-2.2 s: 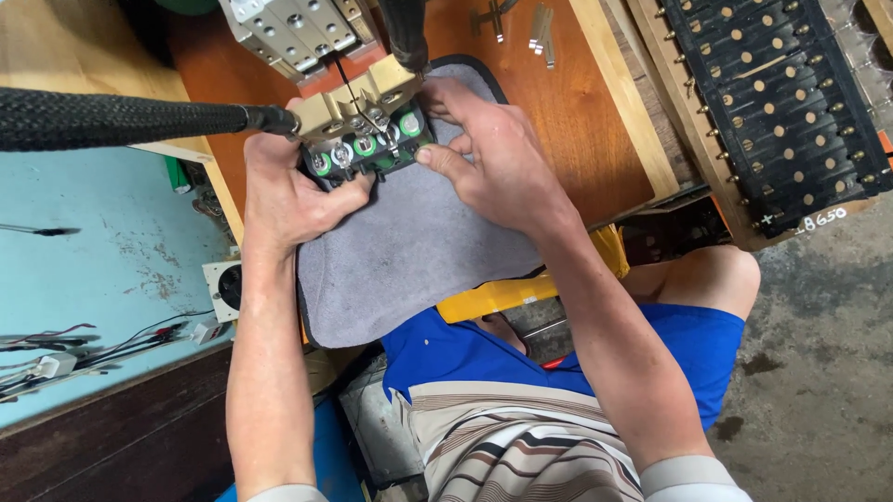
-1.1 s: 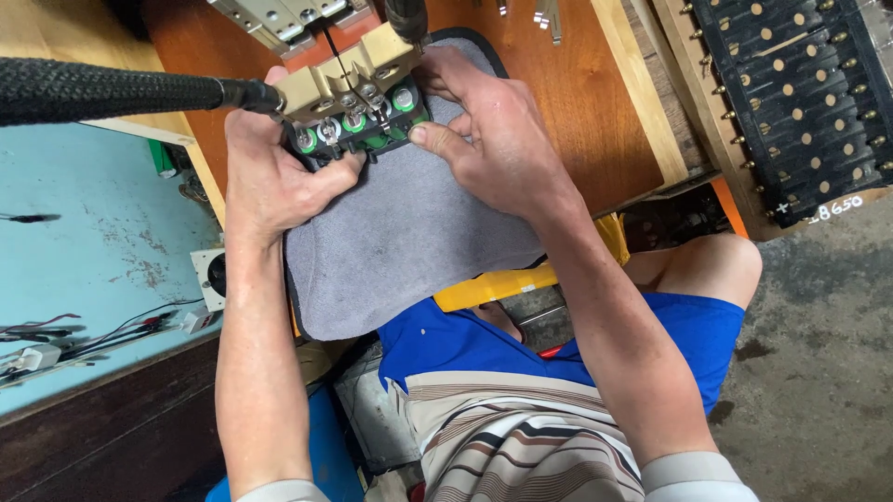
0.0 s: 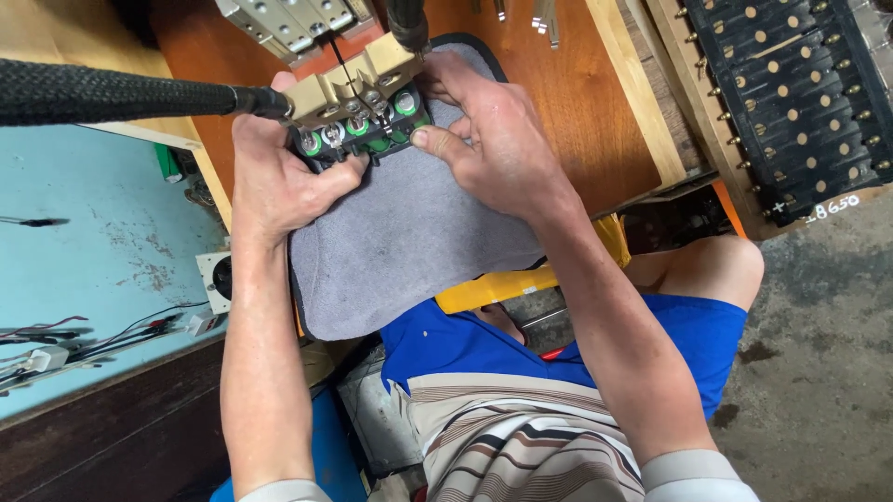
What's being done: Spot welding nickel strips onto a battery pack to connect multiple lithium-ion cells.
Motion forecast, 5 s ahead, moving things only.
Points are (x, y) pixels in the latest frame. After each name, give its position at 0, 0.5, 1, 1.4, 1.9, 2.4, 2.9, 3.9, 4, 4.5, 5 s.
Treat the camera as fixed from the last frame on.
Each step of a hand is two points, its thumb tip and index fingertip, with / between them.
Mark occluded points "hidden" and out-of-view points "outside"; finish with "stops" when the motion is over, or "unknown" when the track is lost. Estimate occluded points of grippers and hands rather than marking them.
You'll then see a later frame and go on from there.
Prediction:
battery pack with green cells: (363, 124) (374, 129) (397, 140) (390, 132) (390, 132) (391, 131) (390, 133) (383, 118) stops
gray cloth with black trim: (407, 223) (413, 221) (418, 217) (414, 215) (414, 215) (414, 215) (414, 215) (417, 208) stops
left hand: (356, 151)/(330, 137) (370, 169)/(354, 146) (398, 181)/(369, 133) (388, 171)/(354, 147) (391, 170)/(350, 160) (391, 168)/(350, 162) (390, 169)/(343, 168) (383, 151)/(362, 158) (384, 144)/(369, 135) (387, 139)/(372, 121) (389, 138)/(374, 115)
right hand: (415, 130)/(402, 68) (428, 143)/(419, 89) (462, 160)/(443, 101) (446, 146)/(439, 84) (448, 146)/(439, 85) (448, 144)/(439, 82) (446, 143)/(437, 86) (441, 130)/(428, 65) (440, 126)/(427, 59) stops

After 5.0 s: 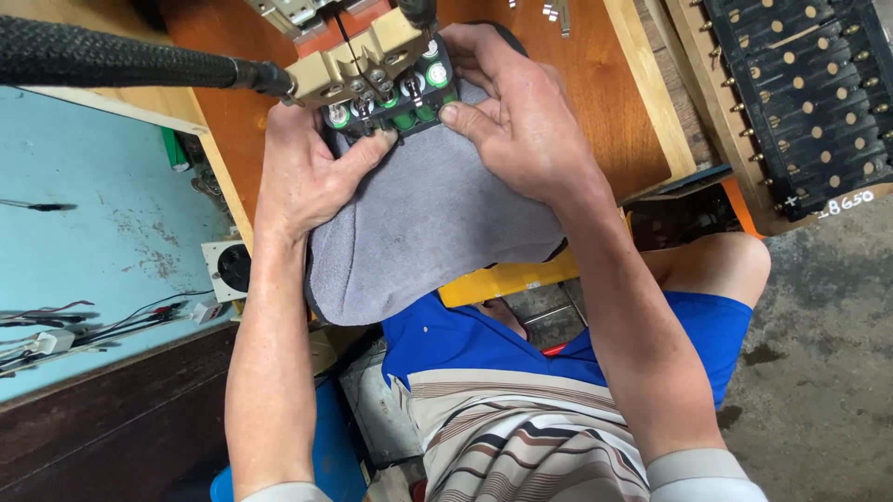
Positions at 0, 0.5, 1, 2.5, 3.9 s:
battery pack with green cells: (391, 96) (390, 96) (391, 97) (411, 184) (408, 183)
left hand: (395, 124)/(380, 100) (394, 124)/(376, 93) (394, 124)/(378, 100) (412, 209)/(396, 160) (434, 218)/(436, 171)
right hand: (443, 110)/(436, 38) (445, 107)/(436, 40) (445, 108)/(438, 38) (455, 180)/(446, 132) (515, 118)/(509, 77)

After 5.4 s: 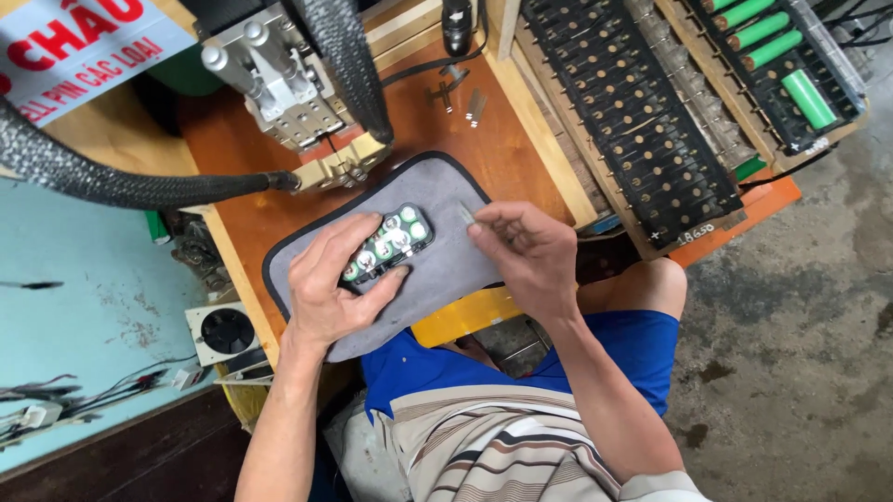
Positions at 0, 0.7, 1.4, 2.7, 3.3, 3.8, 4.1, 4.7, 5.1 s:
battery pack with green cells: (385, 248) (381, 245) (380, 243) (379, 243) (380, 242) (382, 242) (367, 229) (349, 213) (344, 210)
nickel strip: (467, 215) (416, 228) (417, 229) (414, 227) (415, 226) (417, 226) (399, 217) (376, 203) (372, 201)
left hand: (404, 262)/(379, 218) (403, 256)/(408, 228) (402, 251)/(410, 229) (401, 251)/(412, 229) (402, 250)/(413, 231) (402, 250)/(414, 230) (384, 240)/(395, 221) (364, 227)/(374, 206) (357, 225)/(364, 207)
right hand: (472, 228)/(472, 216) (419, 238)/(437, 231) (427, 237)/(426, 225) (419, 237)/(424, 227) (420, 237)/(422, 227) (426, 236)/(424, 224) (445, 225)/(434, 206) (394, 221)/(377, 176) (383, 220)/(372, 175)

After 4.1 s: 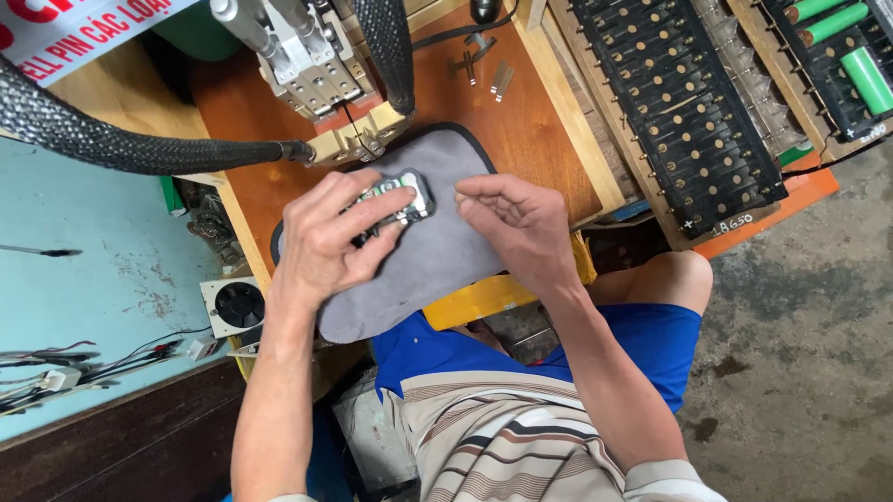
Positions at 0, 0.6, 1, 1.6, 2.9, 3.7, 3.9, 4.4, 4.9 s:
battery pack with green cells: (382, 206) (364, 189) (359, 186) stops
nickel strip: (416, 195) (392, 179) (388, 177) stops
left hand: (399, 218)/(412, 199) (379, 204)/(390, 182) (372, 202)/(380, 183) (369, 198)/(378, 183) (372, 199)/(380, 181) (371, 199)/(379, 180) (370, 200)/(379, 180) (373, 197)/(367, 173) (375, 191)/(369, 169)
right hand: (464, 205)/(453, 185) (410, 199)/(394, 151) (399, 197)/(388, 150) stops

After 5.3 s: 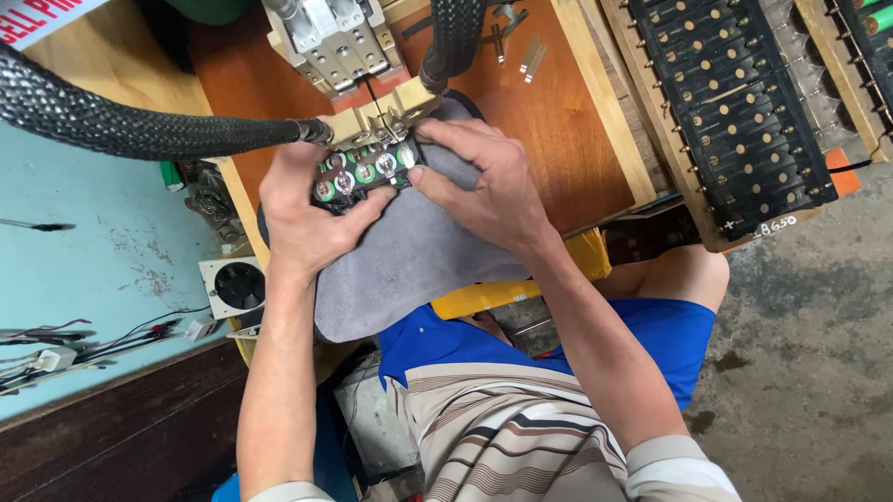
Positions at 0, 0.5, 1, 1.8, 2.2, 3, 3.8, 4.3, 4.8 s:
right hand: (414, 174)/(414, 126) (409, 166)/(406, 120) (400, 157)/(399, 120) (408, 158)/(401, 116) (409, 156)/(398, 112) (407, 156)/(396, 109) (409, 154)/(399, 111) stops

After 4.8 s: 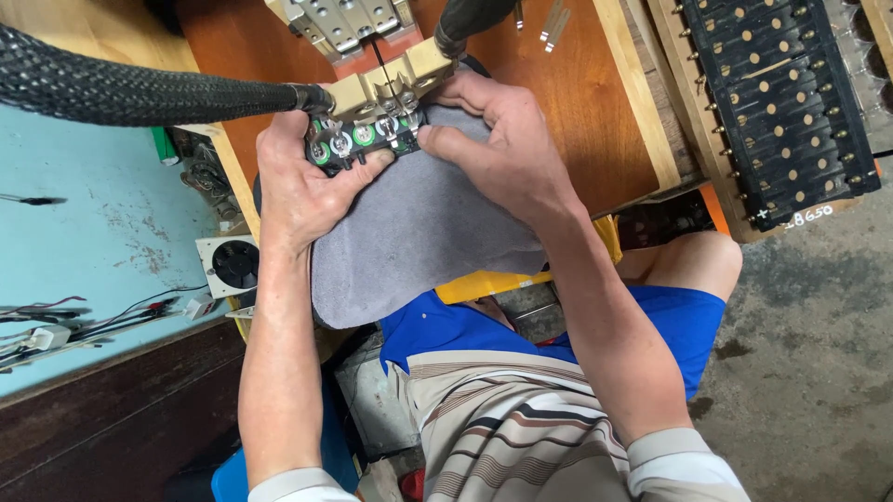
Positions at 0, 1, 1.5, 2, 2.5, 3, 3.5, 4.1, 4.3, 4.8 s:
left hand: (391, 151)/(343, 119) (381, 156)/(376, 126) (376, 155)/(364, 150) (375, 155)/(364, 149) (378, 152)/(370, 146) (377, 154)/(362, 155) (378, 151)/(366, 143) (379, 151)/(359, 150) (380, 153)/(353, 155) (377, 152)/(344, 164)
right hand: (425, 132)/(404, 82) (421, 131)/(407, 90) (413, 145)/(416, 99) (424, 135)/(412, 112) (421, 134)/(411, 103) stops

